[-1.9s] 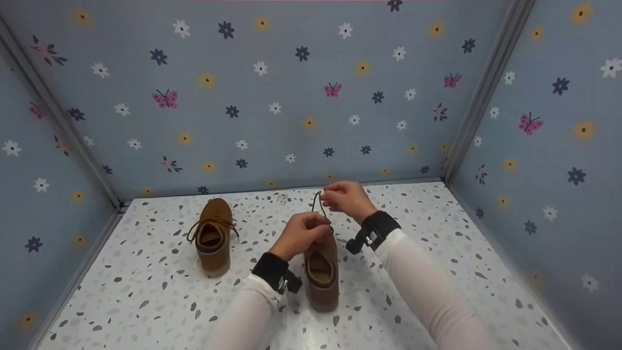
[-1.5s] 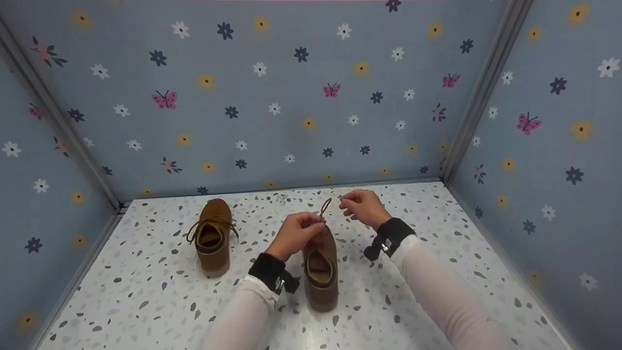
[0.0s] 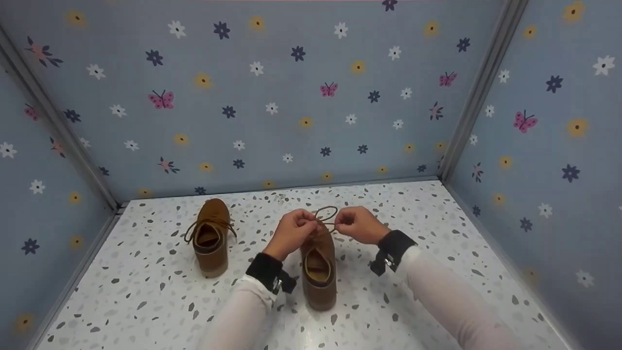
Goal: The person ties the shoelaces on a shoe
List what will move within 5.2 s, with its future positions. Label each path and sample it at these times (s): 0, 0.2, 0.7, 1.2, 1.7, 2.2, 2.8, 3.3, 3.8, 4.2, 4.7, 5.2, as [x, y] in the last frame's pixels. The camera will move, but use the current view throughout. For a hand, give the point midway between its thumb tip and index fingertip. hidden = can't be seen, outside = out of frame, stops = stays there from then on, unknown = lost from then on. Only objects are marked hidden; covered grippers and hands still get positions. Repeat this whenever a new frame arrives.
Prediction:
brown shoelace: [326, 220] [327, 220] [327, 224] [327, 226] [327, 225] [329, 225] [327, 222] [322, 227] [317, 236] stops
left hand: [309, 218] [308, 218] [311, 222] [313, 228] [311, 226] [311, 222] [310, 222] [308, 223] [306, 223] [306, 223] [305, 225] [302, 230]
right hand: [330, 223] [337, 219] [342, 212] [336, 208] [335, 206] [352, 219] [337, 218] [326, 229] [316, 246] [322, 237] [318, 247] [330, 226]

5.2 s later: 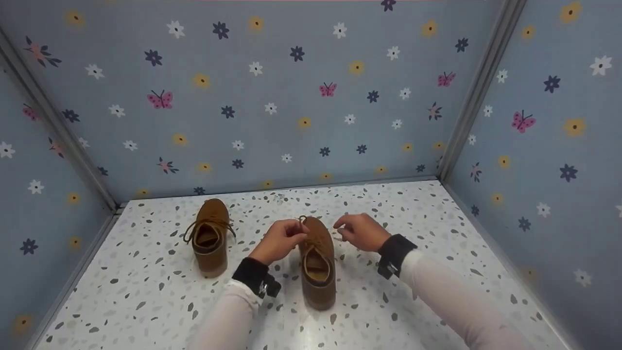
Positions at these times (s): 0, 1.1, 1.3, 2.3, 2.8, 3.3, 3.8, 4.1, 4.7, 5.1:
brown shoelace: [314, 238] [316, 236] [322, 235] [328, 240] [321, 245] [318, 244] stops
left hand: [301, 230] [302, 232] [302, 232] [302, 233] [304, 233] [304, 233] [299, 224] [292, 216] [290, 208] [285, 211]
right hand: [330, 226] [326, 223] [340, 217] [368, 230] [342, 238] [329, 242] [333, 234] [332, 227] [337, 205] [343, 205]

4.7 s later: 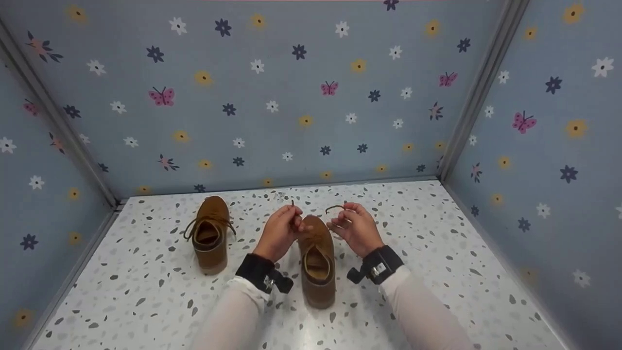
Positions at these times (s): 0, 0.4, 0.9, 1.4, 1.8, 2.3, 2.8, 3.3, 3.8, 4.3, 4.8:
brown shoelace: [317, 237] [316, 239] [316, 242] [316, 242] [316, 241] [321, 244] [321, 243] [316, 244] [303, 246] stops
left hand: [291, 206] [285, 210] [276, 218] [286, 231] [287, 233] [292, 232] [279, 220] [272, 231] [272, 237] stops
right hand: [337, 204] [343, 204] [354, 210] [348, 205] [343, 207] [346, 206] [343, 202] [317, 191] [301, 212] [301, 234] [299, 249]

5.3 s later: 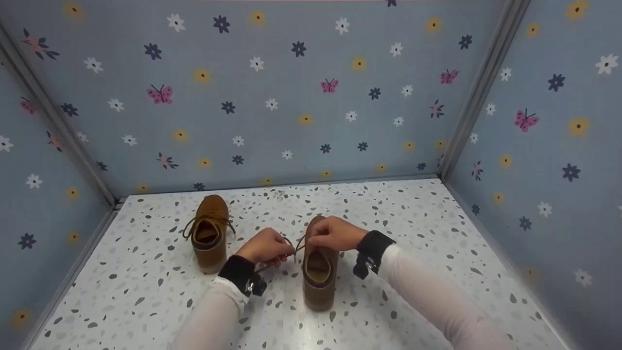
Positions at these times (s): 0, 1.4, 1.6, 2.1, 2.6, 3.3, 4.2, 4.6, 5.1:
brown shoelace: [299, 247] [303, 245] [303, 246] [308, 246] [313, 248] stops
left hand: [285, 249] [291, 232] [292, 232] [301, 231] [309, 234] [303, 243] [304, 228] stops
right hand: [306, 240] [319, 231] [320, 229] [322, 229] [321, 230] [320, 229] [316, 228] stops

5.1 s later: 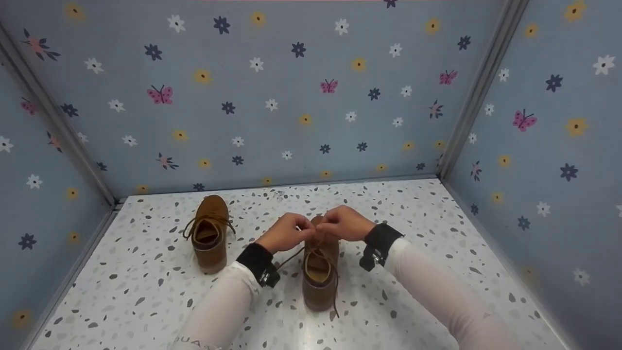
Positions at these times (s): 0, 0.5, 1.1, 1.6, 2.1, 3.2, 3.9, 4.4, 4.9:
left hand: [308, 228] [305, 228] [302, 231] [299, 232] [301, 232] [304, 240] stops
right hand: [312, 226] [326, 220] [317, 253] [321, 244] [320, 244] stops

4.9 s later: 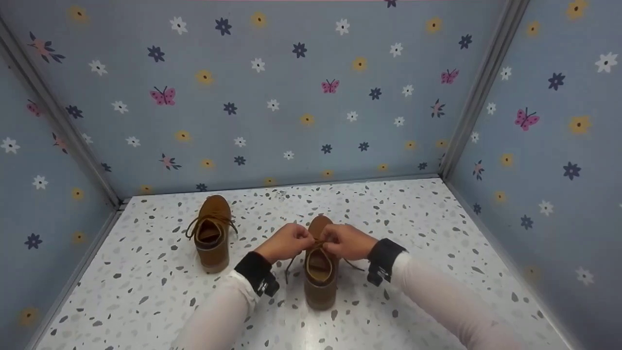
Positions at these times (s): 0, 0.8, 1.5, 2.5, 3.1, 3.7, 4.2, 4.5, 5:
left hand: [303, 240] [305, 243] [301, 237] [308, 240] [305, 238] [302, 232] [293, 234] [287, 239] [300, 234]
right hand: [318, 240] [315, 239] [313, 240] [314, 239] [315, 249] [328, 240] [340, 233] [345, 239] [336, 242]

